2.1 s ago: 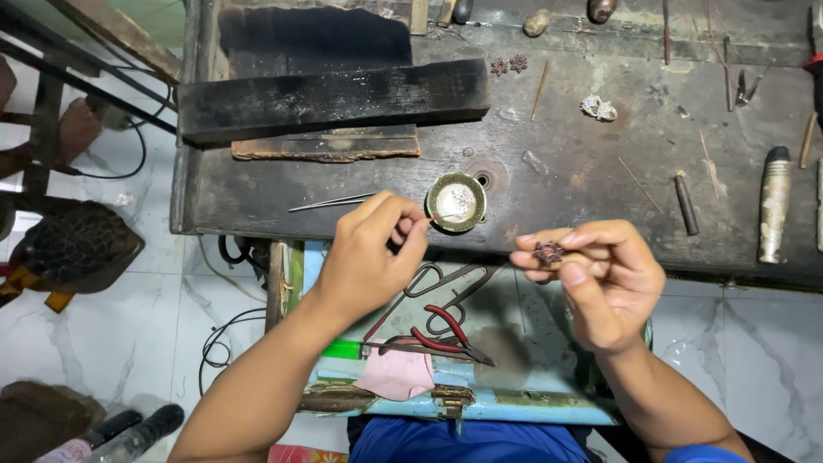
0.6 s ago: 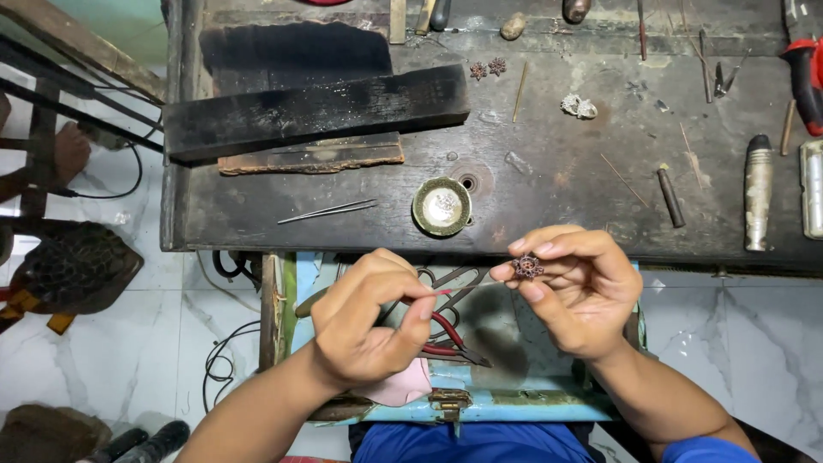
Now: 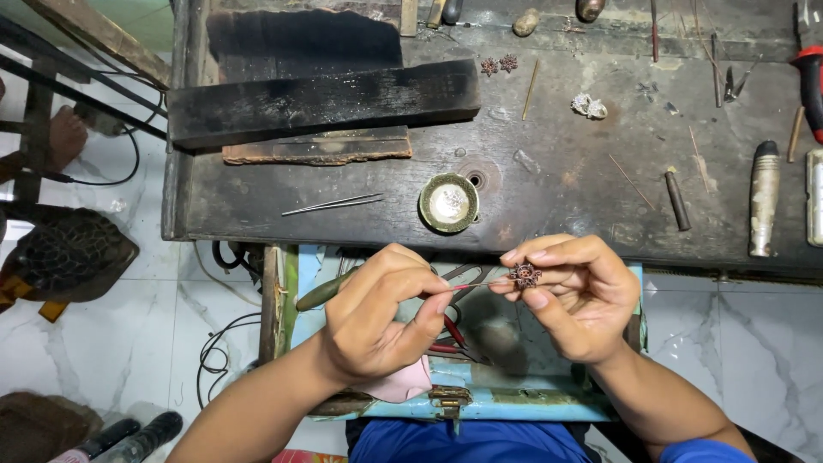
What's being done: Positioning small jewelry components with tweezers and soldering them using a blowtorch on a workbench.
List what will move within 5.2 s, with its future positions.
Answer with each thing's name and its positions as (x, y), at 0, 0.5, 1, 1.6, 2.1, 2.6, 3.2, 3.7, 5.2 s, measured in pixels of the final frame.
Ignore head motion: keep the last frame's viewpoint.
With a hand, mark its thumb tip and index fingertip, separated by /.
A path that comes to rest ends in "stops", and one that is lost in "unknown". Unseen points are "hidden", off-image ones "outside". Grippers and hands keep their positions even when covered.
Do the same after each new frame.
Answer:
flower-shaped copper jewelry piece: (525, 275) (523, 274) (522, 273) (523, 270) (547, 239) (552, 247) (557, 260) (571, 261) (539, 270)
thin red applicator stick: (465, 287) (464, 287) (467, 286) (464, 283) (437, 221) stops
left hand: (443, 302)/(440, 282) (444, 296)/(443, 283) (442, 295)/(441, 282) (437, 292)/(437, 278) (423, 228)/(420, 231) (426, 226)/(426, 228) (421, 224)/(419, 230) stops
right hand: (530, 289)/(539, 264) (530, 289)/(536, 262) (529, 287)/(535, 260) (531, 284)/(537, 257) (551, 253)/(564, 227) (559, 261)/(574, 246) (571, 270)/(583, 248) (586, 266)/(591, 251) (544, 285)/(583, 255)

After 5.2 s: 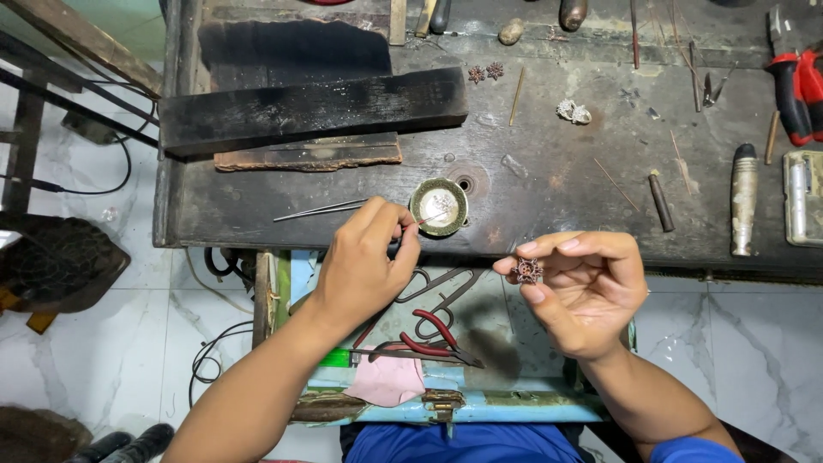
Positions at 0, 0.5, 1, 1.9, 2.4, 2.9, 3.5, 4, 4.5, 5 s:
flower-shaped copper jewelry piece: (527, 271) (508, 236) (461, 182) (382, 97) stops
metal blowtorch: hidden hidden hidden hidden hidden hidden hidden (73, 145) (106, 335) (305, 253)
light blue wooden drawer: (447, 336) (447, 336) (447, 336) (447, 336) (431, 322) (414, 308) (449, 306) stops
left hand: (411, 227)/(409, 229) (458, 280)/(457, 278) (470, 315)/(443, 303) (478, 307)/(455, 290) unknown
right hand: (531, 285)/(568, 256) (508, 254)/(527, 235) (459, 192)/(481, 147) (377, 107)/(390, 43) (390, 113)/(389, 39) (379, 105)/(383, 41) (635, 245)/(631, 297) (492, 372)/(478, 366) (269, 417)/(273, 394) (354, 341)/(341, 338)

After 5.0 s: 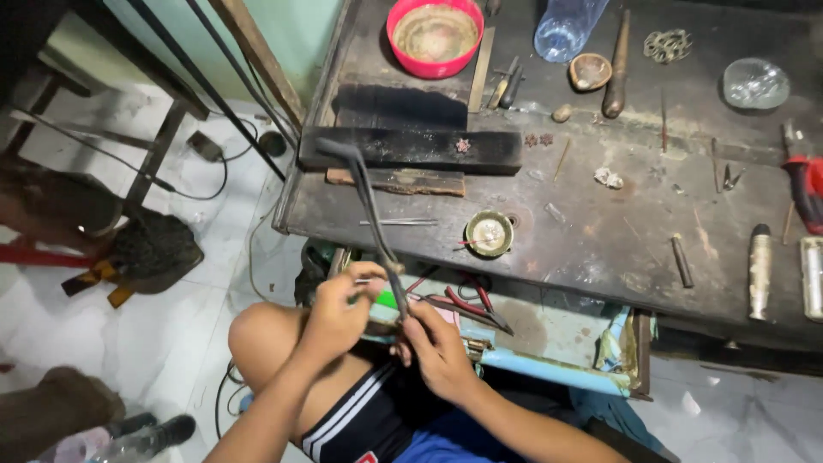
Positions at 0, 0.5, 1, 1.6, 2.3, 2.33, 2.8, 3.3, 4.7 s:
metal blowtorch: (383, 244) (529, 241) (483, 260) (487, 255) (420, 226) (417, 219) (416, 210) (433, 216) (390, 213)
green lighter: (386, 298) (387, 280) (462, 221) (464, 228) (389, 262) stops
left hand: (377, 284)/(385, 276) (394, 284)/(388, 283) (459, 182)/(477, 217) (462, 206)/(474, 233) (403, 289)/(398, 257) (400, 287)/(395, 255) (395, 277)/(395, 244) (404, 283)/(407, 251) (377, 275)/(369, 245)
right hand: (408, 321)/(397, 319) (486, 326)/(478, 305) (456, 359)/(488, 302) (453, 348)/(489, 289) (408, 345)/(441, 267) (415, 349)/(445, 271) (552, 305)/(553, 278) (571, 294)/(564, 286) (570, 291)/(562, 292)

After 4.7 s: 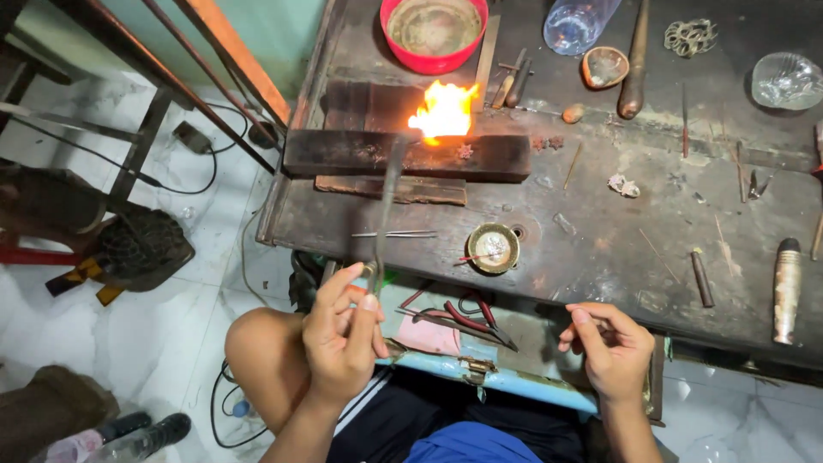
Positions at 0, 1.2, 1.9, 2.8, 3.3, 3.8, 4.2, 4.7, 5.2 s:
metal blowtorch: (382, 231) (401, 233) (403, 233) (405, 232) (409, 233) (404, 233) (407, 234) (408, 234) (424, 238)
left hand: (368, 302)/(359, 268) (379, 307)/(376, 272) (381, 308)/(377, 275) (382, 308)/(380, 275) (385, 308)/(383, 275) (381, 310)/(377, 276) (383, 312)/(380, 277) (383, 312)/(383, 277) (394, 315)/(396, 282)

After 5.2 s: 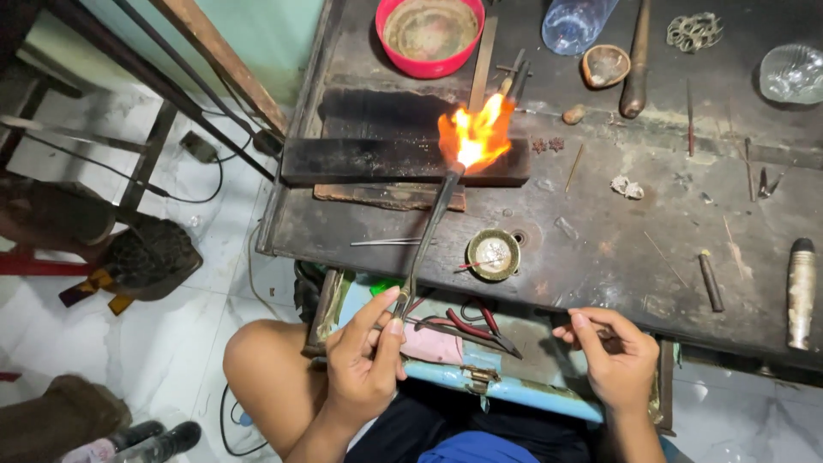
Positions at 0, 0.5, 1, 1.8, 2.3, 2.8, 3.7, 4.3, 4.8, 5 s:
metal blowtorch: (423, 247) (465, 262) (470, 264) (372, 248) (403, 253) (430, 263) (489, 269) stops
left hand: (394, 325)/(396, 292) (419, 333)/(436, 307) (421, 336)/(442, 310) (360, 318)/(352, 281) (383, 330)/(378, 299) (402, 331)/(404, 304) (444, 332)/(468, 311) stops

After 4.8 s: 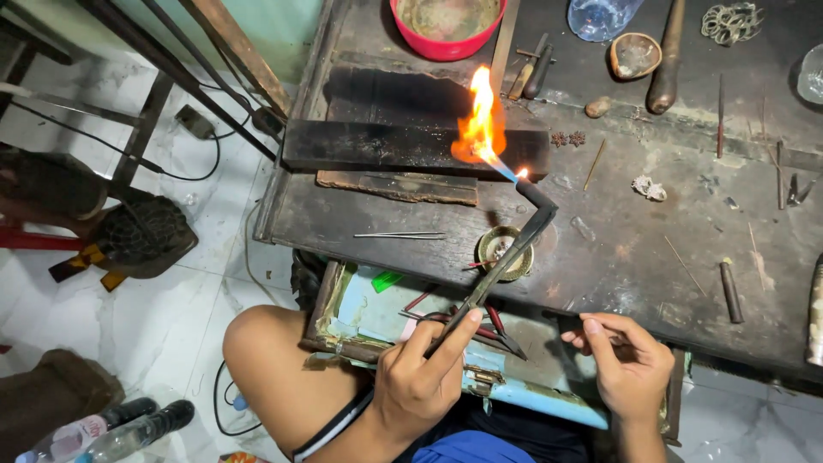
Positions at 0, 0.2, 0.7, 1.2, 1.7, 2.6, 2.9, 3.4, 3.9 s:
metal blowtorch: (500, 268) (501, 265) (499, 261) (499, 260) (502, 263) (498, 259) (494, 259) (413, 242) (403, 241)
left hand: (450, 335)/(476, 313) (448, 332)/(477, 311) (445, 328)/(476, 307) (443, 330)/(478, 305) (446, 333)/(478, 310) (440, 331)/(479, 303) (443, 329)/(471, 304) (398, 307)/(393, 271) (389, 308)/(384, 269)

